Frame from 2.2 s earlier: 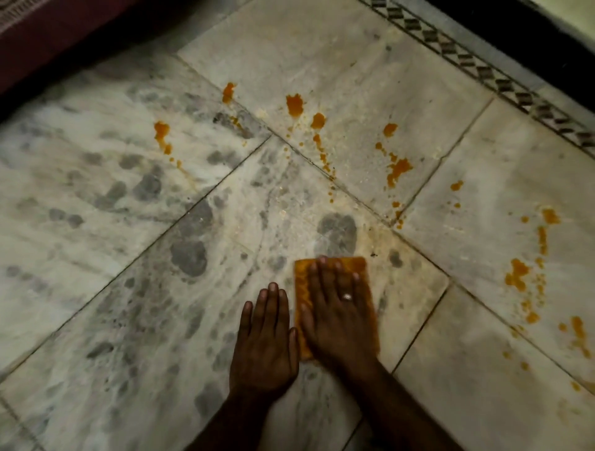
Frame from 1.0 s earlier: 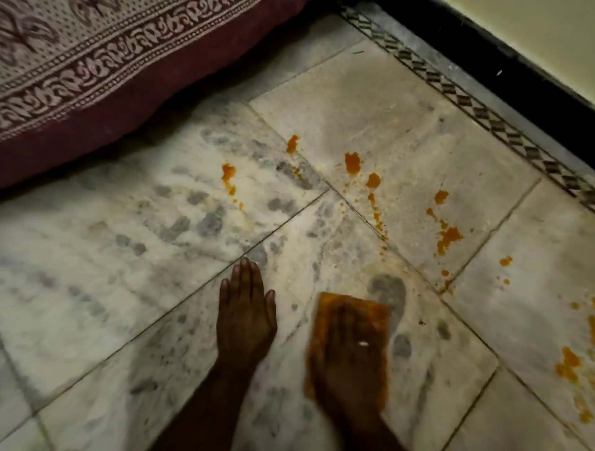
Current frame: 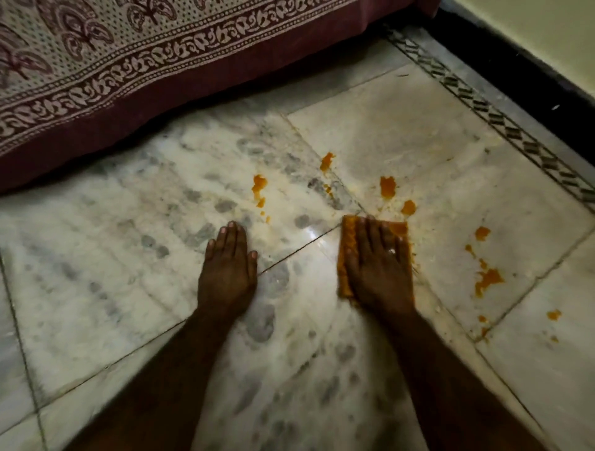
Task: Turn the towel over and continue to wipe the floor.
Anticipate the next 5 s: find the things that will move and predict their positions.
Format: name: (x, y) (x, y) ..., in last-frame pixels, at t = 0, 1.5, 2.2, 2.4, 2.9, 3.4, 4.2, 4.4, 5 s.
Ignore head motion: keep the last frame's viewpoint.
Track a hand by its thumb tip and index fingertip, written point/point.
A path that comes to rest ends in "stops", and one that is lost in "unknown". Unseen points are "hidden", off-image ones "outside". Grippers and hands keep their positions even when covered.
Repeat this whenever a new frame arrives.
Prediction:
orange patterned towel: (375, 262) (276, 234) (255, 198) (305, 170) (301, 195) (317, 240) (346, 202) (387, 198) (413, 220)
left hand: (251, 253)/(237, 232) (233, 240)/(215, 217) (230, 241)/(217, 219) (233, 239)/(217, 219) (233, 239)/(215, 219) (233, 238)/(213, 218) (303, 209)/(296, 191) (345, 195)/(335, 181) (345, 196)/(335, 177)
right hand: (353, 252)/(365, 223) (249, 238)/(249, 206) (231, 203)/(225, 177) (284, 163)/(288, 141) (277, 188)/(286, 162) (296, 232)/(315, 203) (327, 189)/(340, 169) (376, 182)/(391, 168) (398, 205)/(416, 187)

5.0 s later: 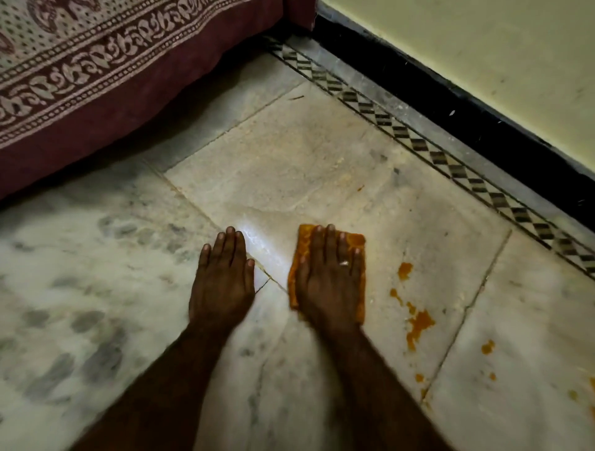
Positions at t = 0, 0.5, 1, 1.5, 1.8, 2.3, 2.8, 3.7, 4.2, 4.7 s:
orange patterned towel: (328, 273) (319, 308) (326, 376) outside (440, 414) (391, 341) (390, 371) (399, 277) (415, 356) (491, 362)
left hand: (246, 262)/(234, 237) (248, 262)/(234, 235) (254, 266)/(244, 239) (330, 342)/(326, 304) (330, 340)/(323, 299) (327, 337)/(322, 300) (334, 331)/(321, 300) (340, 271)/(328, 246) (347, 272)/(329, 245) (346, 274)/(328, 246)
right hand: (308, 261)/(326, 232) (297, 293)/(319, 262) (299, 358)/(324, 321) (372, 449)/(405, 418) (419, 389)/(446, 361) (370, 326)/(384, 293) (365, 348)/(388, 318) (383, 261)/(393, 236) (394, 334)/(417, 309) (482, 336)/(511, 327)

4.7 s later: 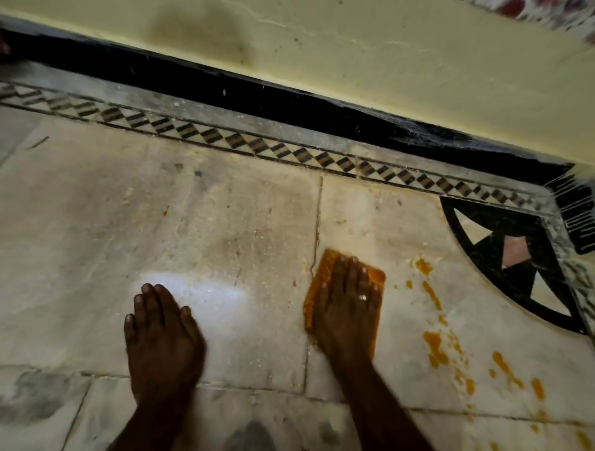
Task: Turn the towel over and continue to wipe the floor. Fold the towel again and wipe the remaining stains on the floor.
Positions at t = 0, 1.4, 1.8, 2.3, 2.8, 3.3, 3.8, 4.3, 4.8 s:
orange patterned towel: (345, 303) (363, 345) (366, 417) (367, 419) outside outside outside outside outside
left hand: (182, 313)/(154, 294) (184, 316)/(157, 296) (180, 314)/(153, 296) (270, 392)/(255, 346) outside/(352, 366) unknown
right hand: (329, 287)/(348, 264) (342, 330)/(357, 298) (360, 402)/(363, 354) (408, 435)/(394, 410) (526, 382)/(521, 387) unknown

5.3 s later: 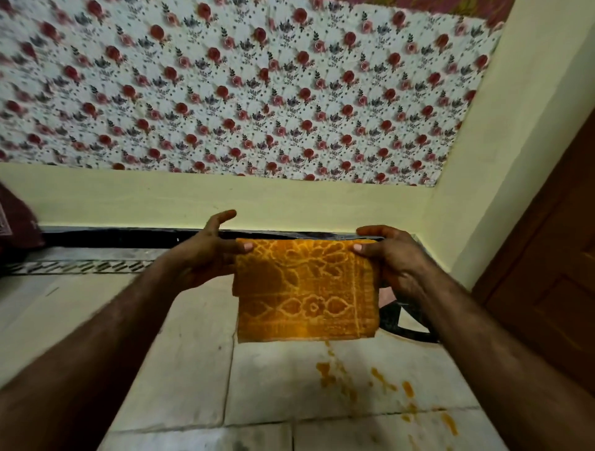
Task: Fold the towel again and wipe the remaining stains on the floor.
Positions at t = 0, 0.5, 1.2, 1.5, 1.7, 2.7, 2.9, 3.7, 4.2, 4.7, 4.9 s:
orange patterned towel: (307, 289) (312, 273) (314, 285) (312, 299) (319, 291) (308, 315) (295, 347) (283, 406) (280, 404) (282, 379) (302, 370)
left hand: (251, 251)/(241, 215) (252, 249)/(260, 236) (269, 258)/(278, 251) (283, 311)/(322, 272) (278, 306)/(313, 266) (283, 283)/(315, 255) (267, 321)/(303, 293) (252, 369)/(248, 347) (254, 356)/(245, 339) stops
right hand: (353, 251)/(354, 233) (367, 245)/(360, 225) (363, 247)/(363, 241) (360, 249)/(361, 243) (350, 257)/(354, 249) (321, 312)/(322, 291) (322, 366)/(318, 347) (296, 396)/(292, 386) (263, 398)/(275, 369) (268, 373)/(277, 348) (293, 362)/(303, 339)

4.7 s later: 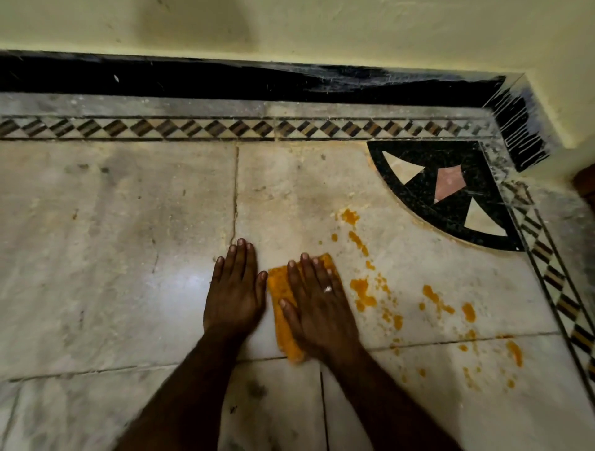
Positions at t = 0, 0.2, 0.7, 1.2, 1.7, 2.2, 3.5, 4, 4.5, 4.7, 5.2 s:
orange patterned towel: (305, 305) (332, 291) (337, 252) (310, 231) (315, 277) (345, 275) (369, 376) (449, 416) (526, 391) (460, 373) (533, 333)
left hand: (261, 273)/(247, 247) (261, 273)/(247, 246) (261, 273)/(248, 246) (260, 274)/(247, 249) (262, 274)/(247, 249) (261, 273)/(247, 248) (271, 279)/(254, 250) (397, 322)/(391, 289) (395, 322)/(389, 287) stops
right hand: (286, 298)/(297, 262) (320, 282)/(334, 250) (322, 244)/(334, 218) (296, 225)/(305, 198) (296, 266)/(311, 236) (332, 263)/(353, 241) (351, 359)/(372, 325) (437, 399)/(463, 373) (517, 376)/(541, 359) (445, 353)/(465, 331) (530, 318)/(552, 307)

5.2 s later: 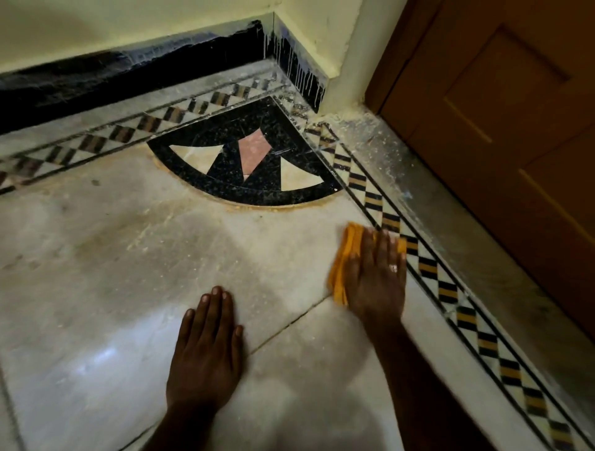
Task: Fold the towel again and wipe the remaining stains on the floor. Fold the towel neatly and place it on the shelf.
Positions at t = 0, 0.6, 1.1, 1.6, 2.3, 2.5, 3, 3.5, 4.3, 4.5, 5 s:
orange patterned towel: (366, 265) (323, 236) (375, 366) (259, 417) (232, 437) (211, 442) outside outside hidden hidden hidden
left hand: (235, 332)/(221, 298) (235, 330)/(215, 297) (235, 330)/(214, 296) (233, 331)/(219, 293) (184, 411)/(194, 405) outside/(132, 442) outside outside unknown
right hand: (356, 255)/(374, 232) (309, 226)/(325, 201) (362, 354)/(389, 329) (229, 410)/(250, 361) outside/(214, 433) outside outside outside unknown

